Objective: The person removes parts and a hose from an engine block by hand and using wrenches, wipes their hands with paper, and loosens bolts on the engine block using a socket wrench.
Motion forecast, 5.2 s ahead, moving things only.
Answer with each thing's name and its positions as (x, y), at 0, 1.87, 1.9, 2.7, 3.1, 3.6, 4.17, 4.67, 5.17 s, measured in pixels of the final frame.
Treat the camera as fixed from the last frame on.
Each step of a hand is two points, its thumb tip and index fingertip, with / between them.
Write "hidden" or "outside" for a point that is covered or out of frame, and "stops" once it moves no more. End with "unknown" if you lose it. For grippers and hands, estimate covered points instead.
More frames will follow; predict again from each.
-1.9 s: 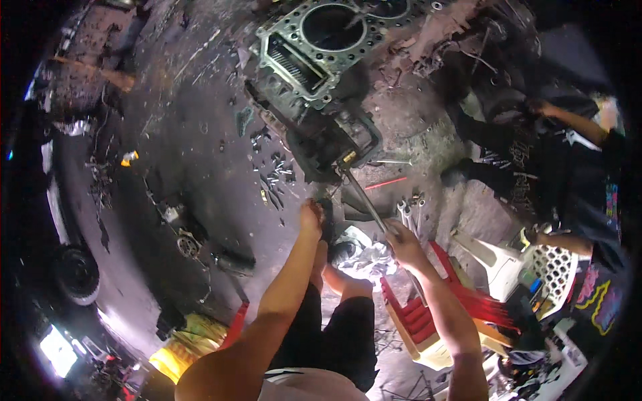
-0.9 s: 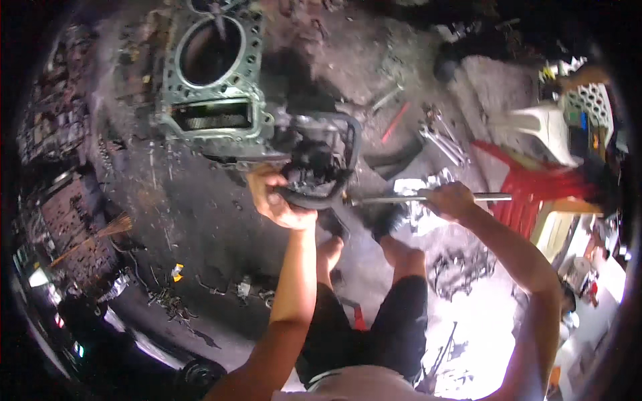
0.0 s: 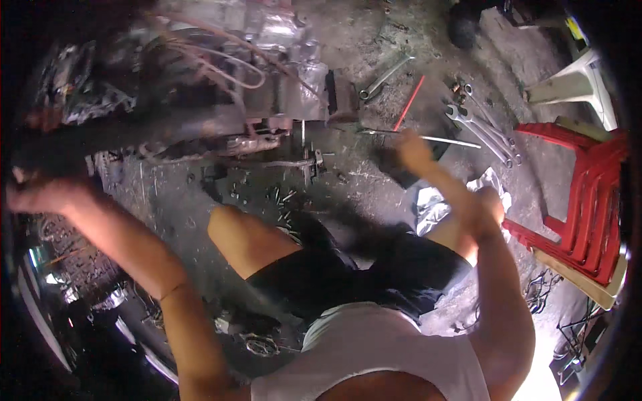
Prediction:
long metal wrench bar: (419, 137) (446, 154) stops
curved black rubber hose: hidden (157, 82) (157, 82) (171, 56) (171, 68) (183, 60) (179, 64) (180, 57) (214, 26)
right hand: (397, 155)/(396, 149) (264, 49)/(249, 55) (261, 48)/(248, 56) (264, 45)/(255, 51) (252, 56)/(255, 66) (266, 41)/(253, 53) (275, 38)/(257, 52) (268, 49)/(256, 57) (270, 54)/(269, 50)

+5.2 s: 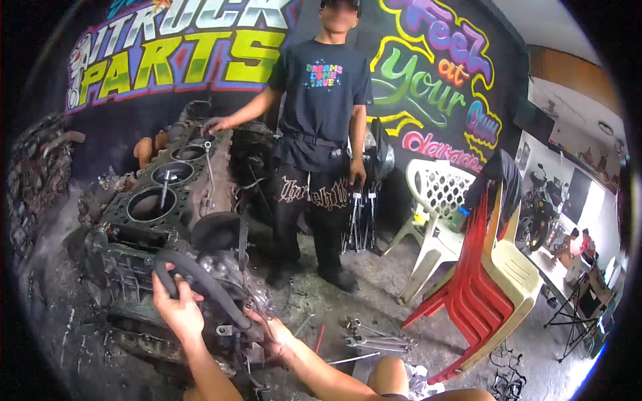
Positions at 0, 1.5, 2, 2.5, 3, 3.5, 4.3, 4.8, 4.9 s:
curved black rubber hose: (205, 278) (213, 248) (199, 263) (211, 262) (194, 276) (214, 278) (214, 269) (210, 270) (209, 270)
right hand: (246, 308)/(240, 306) (256, 308)/(253, 306) (252, 305)/(248, 307) (253, 304)/(249, 307) (247, 305)/(240, 307) (249, 304)/(243, 307) (254, 308)/(247, 306) stops

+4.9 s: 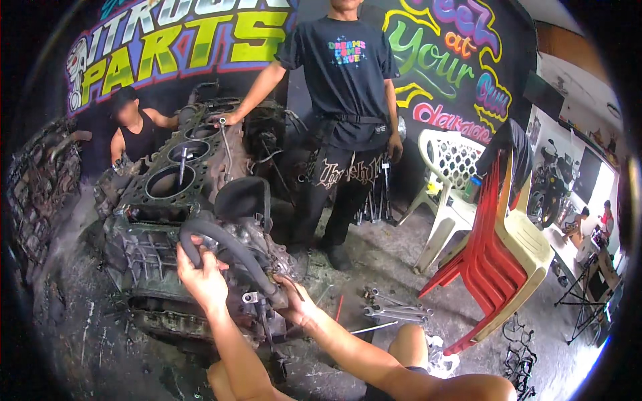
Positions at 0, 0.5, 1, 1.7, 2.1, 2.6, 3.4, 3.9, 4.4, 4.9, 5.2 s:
curved black rubber hose: (231, 242) (230, 243) (218, 243) (241, 224) (228, 233) (227, 246) (219, 251) (230, 242) (238, 226) (239, 215) (212, 266)
left hand: (205, 248)/(199, 236) (203, 251)/(197, 238) (200, 249)/(193, 239) (208, 242)/(204, 234) (203, 243)/(198, 233) (202, 249)/(196, 239) (201, 242)/(195, 229) (204, 248)/(199, 236) (207, 247)/(202, 234) (208, 240)/(202, 228) (191, 254)/(178, 239)
right hand: (273, 279)/(271, 275) (272, 276)/(267, 279) (269, 276)/(263, 281) (284, 273)/(276, 276) (278, 273)/(269, 275) (273, 276)/(265, 280) (273, 272)/(265, 271) (276, 275)/(267, 277) (280, 274)/(273, 277) (280, 267)/(272, 272) (266, 278)/(256, 284)

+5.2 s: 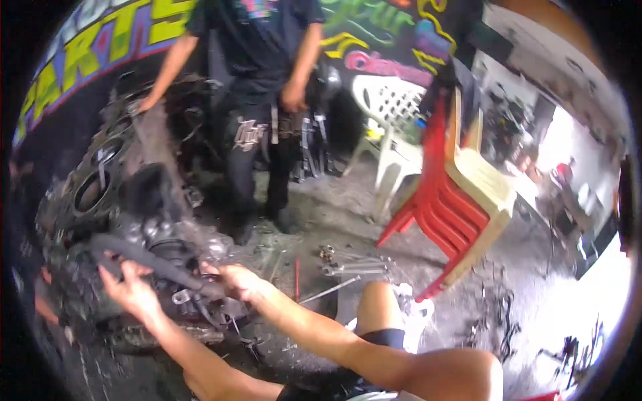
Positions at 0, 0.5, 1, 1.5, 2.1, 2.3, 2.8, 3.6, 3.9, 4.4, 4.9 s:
curved black rubber hose: (152, 261) (151, 254) (147, 260) (142, 265) (147, 247) (145, 247) (147, 246) (149, 257) (151, 251) (161, 243) (163, 238)
left hand: (126, 255)/(112, 242) (113, 240)/(103, 233) (118, 239)/(108, 228) (116, 246)/(101, 244) (124, 240)/(121, 235) (122, 239)/(120, 235) (124, 241)/(121, 237) (123, 245)/(117, 238) (124, 243)/(115, 232) (133, 251)/(123, 238) (133, 249)/(125, 238)

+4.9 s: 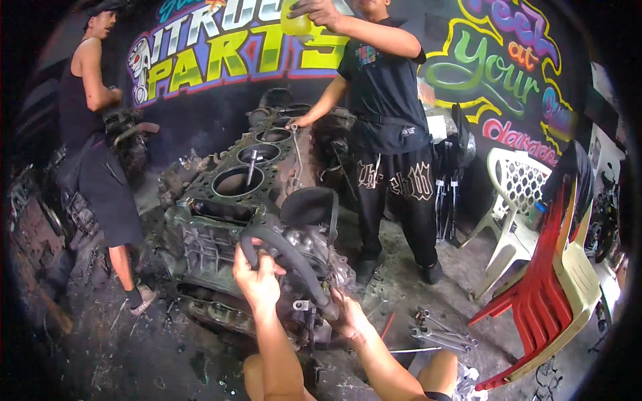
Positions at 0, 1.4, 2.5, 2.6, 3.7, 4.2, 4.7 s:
curved black rubber hose: (291, 254) (293, 242) (273, 264) (272, 262) (267, 266) (274, 264) (282, 262)
left hand: (263, 252)/(260, 239) (263, 252)/(260, 237) (254, 244)/(246, 232) (254, 244)/(246, 232) (245, 244)/(234, 229) unknown
right hand: (332, 284)/(323, 288) (332, 283)/(326, 287) (330, 289)/(322, 288) (329, 288)/(322, 287) (314, 283)/(308, 281) (381, 311)/(355, 308) (325, 286)/(318, 287)

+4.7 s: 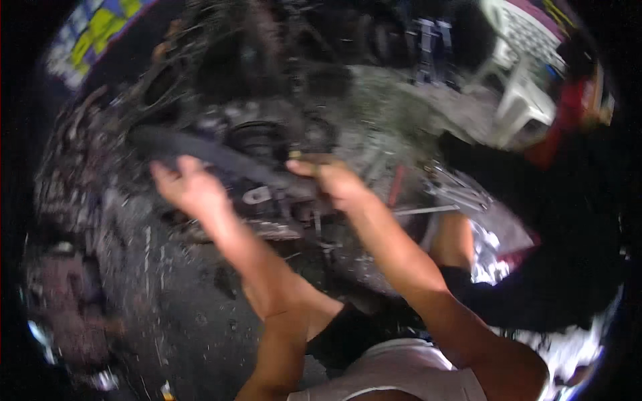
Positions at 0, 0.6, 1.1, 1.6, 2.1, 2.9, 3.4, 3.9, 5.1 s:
curved black rubber hose: (221, 155) (199, 166) (207, 157) (207, 158) (200, 160) (204, 156) (203, 151) (201, 157) (199, 161)
left hand: (169, 159)/(152, 153) (164, 158)/(155, 147) (168, 155)/(159, 146) (172, 154)/(161, 146) (164, 154)/(155, 145) (168, 155)/(160, 146) (169, 152)/(163, 146) (165, 155)/(160, 147) (161, 156)/(150, 146)

